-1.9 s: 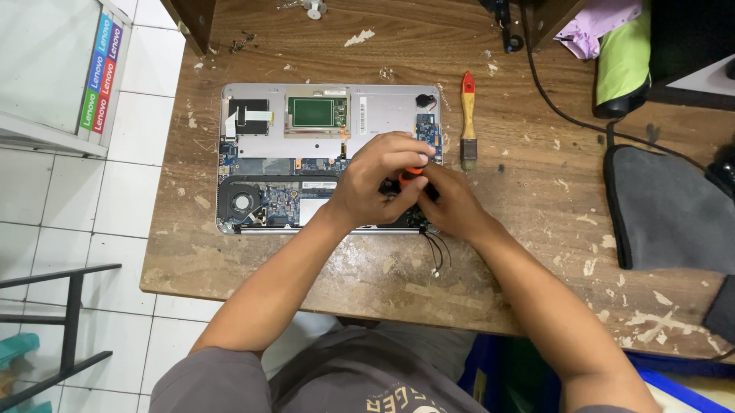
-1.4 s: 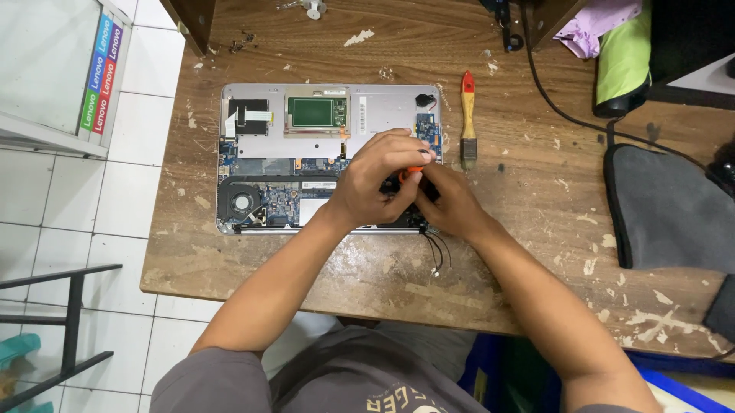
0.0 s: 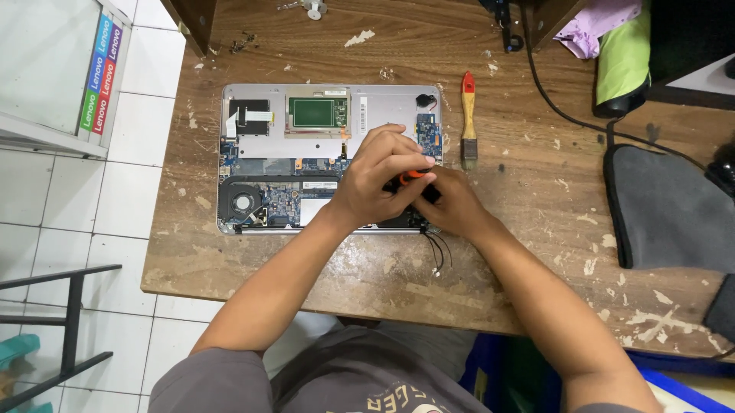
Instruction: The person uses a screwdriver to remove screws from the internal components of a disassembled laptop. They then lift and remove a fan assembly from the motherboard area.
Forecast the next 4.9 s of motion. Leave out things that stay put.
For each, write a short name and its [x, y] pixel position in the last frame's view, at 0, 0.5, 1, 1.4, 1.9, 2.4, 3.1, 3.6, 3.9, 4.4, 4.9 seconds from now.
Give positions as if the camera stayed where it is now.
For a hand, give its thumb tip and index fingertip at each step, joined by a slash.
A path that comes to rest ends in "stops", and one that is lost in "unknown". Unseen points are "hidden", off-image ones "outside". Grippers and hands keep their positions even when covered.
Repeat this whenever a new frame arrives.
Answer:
orange and black screwdriver: [412, 176] [411, 176] [412, 175] [413, 175] [416, 174] [414, 176] [416, 172] [419, 169] [426, 163] [453, 155] [457, 163]
left hand: [431, 174]/[433, 162] [432, 176]/[429, 164] [429, 174]/[430, 165] [431, 176]/[435, 166] [429, 177]/[437, 164] [431, 175]/[432, 166] [437, 185]/[429, 164] [433, 172]/[443, 158] [437, 189]/[437, 149] [398, 156]/[411, 151] [415, 183]/[411, 176]
right hand: [407, 189]/[410, 183] [409, 191]/[410, 187] [406, 188]/[405, 176] [406, 189]/[411, 179] [409, 187]/[409, 175] [406, 189]/[407, 175] [406, 182]/[405, 173] [412, 183]/[407, 173] [416, 183]/[408, 172] [430, 170]/[432, 154] [426, 172]/[430, 158]

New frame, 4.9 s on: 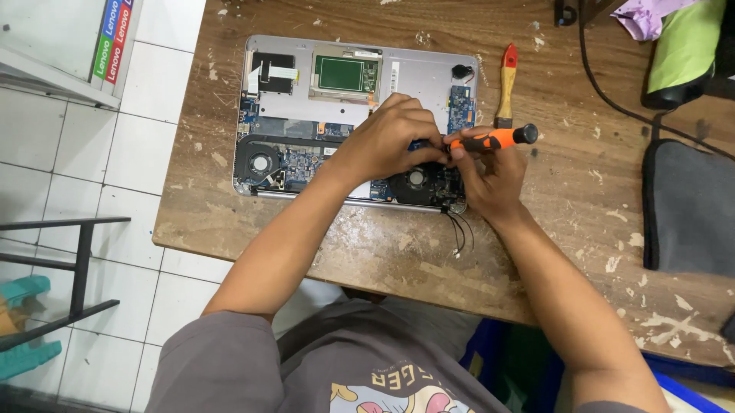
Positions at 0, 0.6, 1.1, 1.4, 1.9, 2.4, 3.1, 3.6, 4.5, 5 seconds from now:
orange and black screwdriver: [491, 141] [523, 144] [493, 182] [481, 199] [480, 193] [505, 149] [479, 113] [473, 124] [466, 152] [348, 152]
left hand: [443, 159]/[439, 151] [441, 153]/[431, 148] [465, 173]/[460, 168] [466, 179]/[462, 172] [461, 200]/[471, 166] [361, 217]/[357, 200] [278, 175]/[262, 159] [264, 176]/[272, 166] [249, 191]/[260, 179] [271, 184]/[280, 177]
right hand: [456, 147]/[463, 133] [484, 150]/[494, 137] [457, 179]/[474, 169] [448, 193]/[466, 179] [445, 190]/[464, 173] [473, 155]/[485, 146] [457, 128]/[462, 125] [448, 139]/[454, 133] [432, 163]/[450, 146] [325, 170]/[333, 156]

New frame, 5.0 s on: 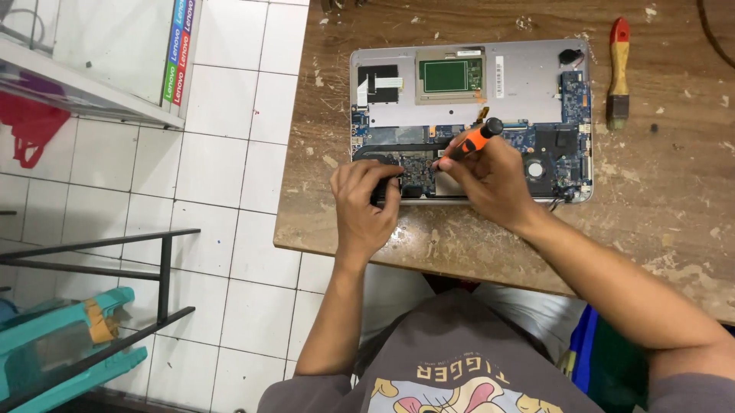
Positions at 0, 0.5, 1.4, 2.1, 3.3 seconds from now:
orange and black screwdriver: [469, 143] [543, 205] [480, 149] [443, 145] [423, 142]
left hand: [393, 181]/[402, 173] [399, 179]/[400, 175] [402, 184]/[406, 175] [393, 179]/[397, 175] [446, 148]/[428, 148]
right hand: [444, 164]/[452, 148] [505, 211]/[518, 196] [447, 156]/[462, 149] [425, 154]/[442, 148] [424, 163]/[424, 153]

